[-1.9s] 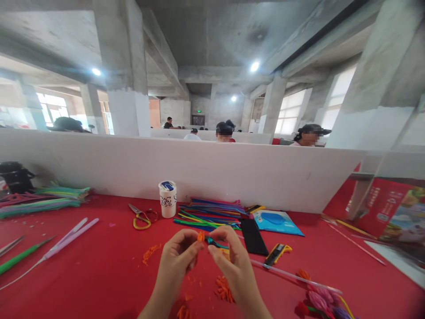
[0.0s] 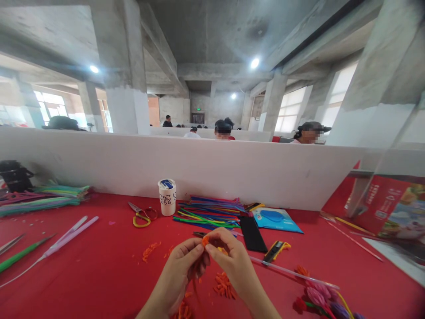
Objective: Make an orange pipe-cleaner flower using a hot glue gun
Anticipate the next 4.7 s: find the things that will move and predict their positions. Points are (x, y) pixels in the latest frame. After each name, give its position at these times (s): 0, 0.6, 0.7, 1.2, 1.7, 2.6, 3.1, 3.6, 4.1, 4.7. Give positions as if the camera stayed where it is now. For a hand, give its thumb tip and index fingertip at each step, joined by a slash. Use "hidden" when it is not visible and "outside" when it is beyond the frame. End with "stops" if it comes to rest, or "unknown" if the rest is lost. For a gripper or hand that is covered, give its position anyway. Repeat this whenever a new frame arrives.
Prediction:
orange pipe-cleaner flower with stem: (205, 240) (203, 242) (203, 241) (205, 240) (199, 234) (202, 239) (200, 237) (194, 227) (198, 230) (196, 227)
left hand: (205, 246)/(208, 254) (204, 245)/(207, 256) (204, 245)/(206, 259) (203, 246)/(203, 243) (200, 239)/(196, 238) (202, 243)/(200, 242) (200, 242)/(199, 242) (193, 231)/(192, 230) (195, 236)/(197, 236) (195, 231)/(193, 230)
right hand: (209, 247)/(205, 245) (212, 242)/(207, 241) (211, 245)/(205, 239) (208, 245)/(206, 249) (209, 231)/(203, 227) (209, 233)/(208, 240) (210, 231)/(206, 238) (214, 224)/(212, 228) (207, 228)/(203, 233) (204, 228)/(199, 232)

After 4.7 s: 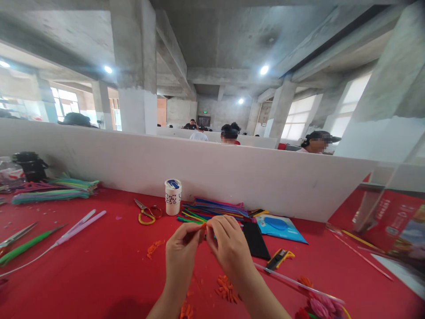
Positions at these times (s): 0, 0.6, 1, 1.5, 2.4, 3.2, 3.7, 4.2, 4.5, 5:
orange pipe-cleaner flower with stem: (204, 227) (195, 230) (195, 230) (196, 229) (196, 225) (210, 238) (217, 242) stops
left hand: (203, 231)/(202, 229) (196, 230)/(193, 234) (196, 229)/(190, 234) (195, 231)/(191, 233) (196, 227)/(193, 226) (209, 243)/(210, 242) (214, 248)/(219, 245) (211, 245)/(216, 247) stops
right hand: (212, 229)/(207, 232) (215, 248)/(211, 254) (215, 250)/(212, 255) (214, 249)/(212, 254) (212, 254)/(213, 268) (213, 240)/(212, 237) (218, 240)/(218, 241) (222, 241)/(222, 242) (224, 247)/(219, 243) (222, 246)/(219, 244)

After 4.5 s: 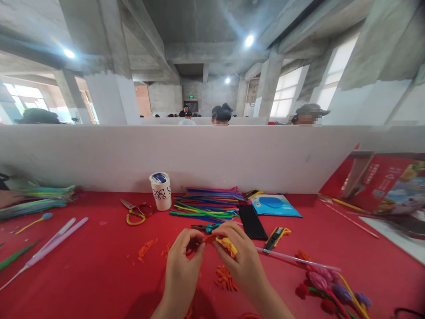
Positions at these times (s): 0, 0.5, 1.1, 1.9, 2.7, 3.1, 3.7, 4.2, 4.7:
orange pipe-cleaner flower with stem: (208, 238) (208, 236) (209, 239) (209, 237) (198, 233) (203, 233) (198, 230) stops
yellow hot glue gun: (228, 245) (228, 245) (228, 245) (228, 245) (228, 245) (228, 245) (232, 236) (240, 230) (233, 239)
left hand: (203, 243)/(204, 243) (202, 244)/(206, 240) (212, 244)/(210, 237) (211, 241)/(207, 238) (199, 236)/(197, 231) (202, 237)/(202, 234) (197, 235)/(198, 230) stops
right hand: (217, 241)/(211, 237) (215, 239)/(210, 238) (213, 240)/(212, 238) (216, 236)/(214, 235) (220, 276)/(219, 279) (221, 269)/(220, 273) (233, 247)/(242, 255) (234, 244)/(231, 245) (226, 245)/(229, 258)

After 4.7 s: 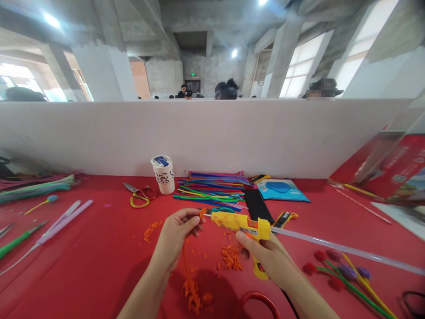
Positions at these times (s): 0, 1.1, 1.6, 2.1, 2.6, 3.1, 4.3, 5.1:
yellow hot glue gun: (244, 227) (239, 227) (239, 226) (247, 217) (239, 222) (236, 217) stops
right hand: (235, 231)/(237, 245) (233, 231)/(245, 251) (233, 231)/(246, 254) (242, 234)/(246, 238) (241, 229)/(248, 238) (231, 235)/(228, 240) (218, 247)/(216, 252) (221, 224)/(219, 226)

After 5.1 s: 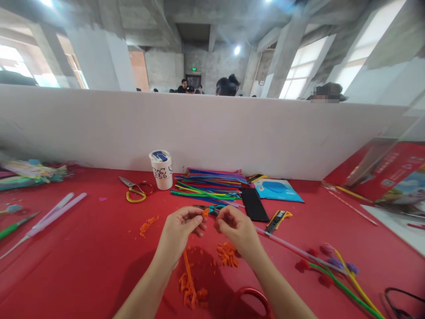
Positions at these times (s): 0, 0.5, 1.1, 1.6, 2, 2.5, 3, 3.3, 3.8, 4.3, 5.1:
orange pipe-cleaner flower with stem: (205, 214) (213, 222) (214, 222) (215, 220) (217, 220) (215, 222) (216, 225) (215, 226) (216, 228) (215, 225) (215, 223)
left hand: (203, 217)/(203, 213) (213, 224)/(214, 221) (215, 226)/(215, 222) (215, 225)/(213, 221) (217, 226)/(214, 222) (217, 226)/(213, 223) (217, 230)/(213, 225) (218, 231)/(214, 226) (218, 232)/(214, 228) (219, 231)/(212, 226) (219, 230)/(214, 225)
right hand: (219, 222)/(217, 223) (220, 219)/(220, 223) (221, 221)/(222, 223) (221, 225)/(219, 220) (222, 226)/(219, 222) (221, 229)/(218, 223) (224, 226)/(222, 228) (225, 228)/(223, 232) (225, 230)/(223, 234) (222, 227)/(221, 233) (220, 225)/(220, 229)

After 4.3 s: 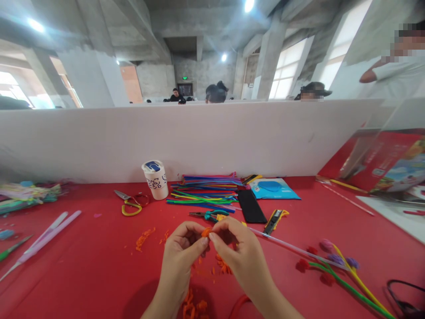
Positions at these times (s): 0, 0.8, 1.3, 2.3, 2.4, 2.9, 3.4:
orange pipe-cleaner flower with stem: (207, 232) (207, 230) (207, 232) (190, 221) (191, 220) (189, 215) (191, 215)
yellow hot glue gun: (228, 220) (228, 220) (228, 220) (233, 213) (235, 205) (241, 215) (231, 230)
left hand: (210, 239)/(203, 235) (210, 237)/(205, 232) (212, 238)/(206, 235) (189, 226)/(191, 221) (190, 223)/(191, 218) (189, 220)/(189, 216) (191, 219)/(192, 216)
right hand: (213, 234)/(213, 240) (211, 232)/(212, 237) (211, 233)/(213, 240) (233, 221)/(238, 225) (236, 215)/(237, 215) (233, 236)/(232, 230) (220, 235)/(224, 248)

